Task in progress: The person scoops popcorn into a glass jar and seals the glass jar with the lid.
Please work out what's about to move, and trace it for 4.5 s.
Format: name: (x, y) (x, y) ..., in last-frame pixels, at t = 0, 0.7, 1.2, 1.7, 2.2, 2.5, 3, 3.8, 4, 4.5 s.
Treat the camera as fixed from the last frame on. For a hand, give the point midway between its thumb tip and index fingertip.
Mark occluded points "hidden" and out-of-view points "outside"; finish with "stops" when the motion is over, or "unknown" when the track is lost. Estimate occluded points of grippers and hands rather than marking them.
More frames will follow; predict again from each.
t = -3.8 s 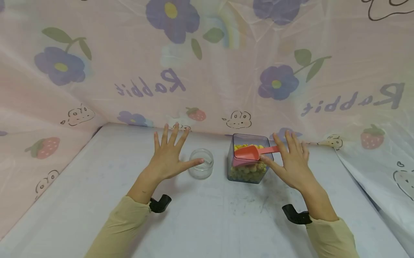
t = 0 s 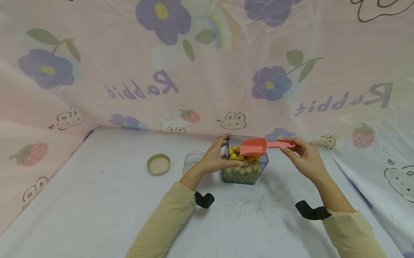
pink plastic scoop: (260, 146) (261, 141) (258, 140) (250, 142) (248, 150) (245, 151) (247, 151) (251, 148) stops
right hand: (282, 145) (279, 136) (275, 135) (266, 137) (265, 146) (260, 148) (263, 148) (267, 147) stops

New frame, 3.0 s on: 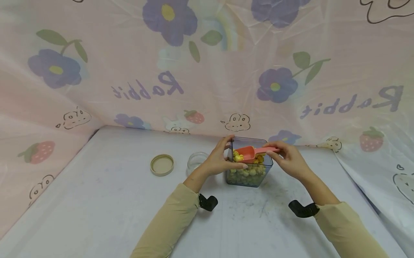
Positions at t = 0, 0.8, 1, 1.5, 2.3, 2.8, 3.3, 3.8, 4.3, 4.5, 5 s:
pink plastic scoop: (251, 153) (255, 150) (256, 150) (257, 149) (259, 148) (253, 148) (244, 149) (232, 153) (226, 158) (223, 160) (221, 163)
left hand: (243, 149) (242, 150) (242, 150) (242, 149) (238, 149) (227, 153) unknown
right hand: (267, 151) (272, 150) (272, 150) (274, 151) (277, 151) (273, 152) (266, 154) (254, 159) (246, 166) (243, 168) (238, 171)

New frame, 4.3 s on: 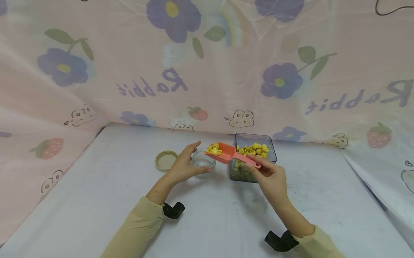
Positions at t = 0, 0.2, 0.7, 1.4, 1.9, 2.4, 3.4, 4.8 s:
pink plastic scoop: (230, 154) (227, 156) (224, 159) (224, 161) (222, 161) (221, 160) (220, 158) (223, 158)
right hand: (250, 162) (247, 164) (242, 167) (241, 169) (239, 168) (237, 165) (236, 161) (242, 168)

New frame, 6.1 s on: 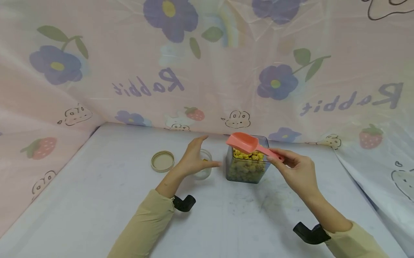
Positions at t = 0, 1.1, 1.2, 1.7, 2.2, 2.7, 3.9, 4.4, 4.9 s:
pink plastic scoop: (250, 145) (266, 147) (267, 147) (269, 148) (268, 150) (266, 151) (257, 148) (256, 148) (254, 152)
left hand: (215, 149) (236, 144) (237, 144) (242, 144) stops
right hand: (272, 155) (288, 156) (288, 156) (292, 156) (290, 154) (287, 151) (271, 143) (267, 144) (266, 146)

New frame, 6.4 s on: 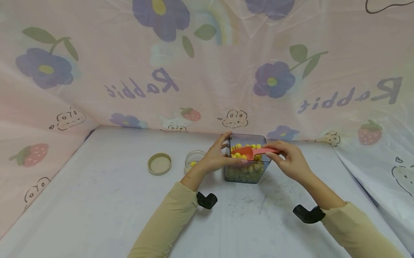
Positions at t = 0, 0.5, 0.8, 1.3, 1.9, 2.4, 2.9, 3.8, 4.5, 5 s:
pink plastic scoop: (250, 153) (252, 152) (253, 151) (256, 150) (257, 148) (259, 146) (258, 146) (245, 149) (231, 154) (223, 159)
left hand: (240, 146) (240, 146) (240, 145) (240, 145) (240, 145) (240, 145) (234, 152) (211, 156) (203, 161) (200, 162)
right hand: (267, 151) (270, 151) (271, 150) (274, 150) (276, 149) (279, 148) (279, 150) (267, 155) (253, 161) (245, 166)

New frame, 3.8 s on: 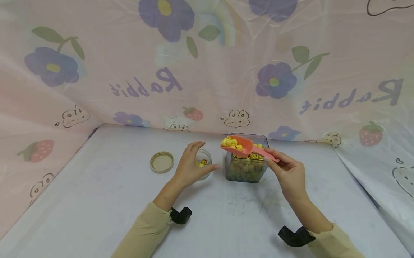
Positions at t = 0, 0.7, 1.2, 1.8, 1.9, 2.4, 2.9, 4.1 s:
pink plastic scoop: (246, 148) (233, 152) (225, 157) (223, 161) (222, 162) (222, 161) (220, 159) (223, 163)
left hand: (213, 155) (205, 159) (202, 161) stops
right hand: (268, 154) (255, 160) (246, 165) (241, 168) (240, 168) (239, 165) (237, 160) (242, 171)

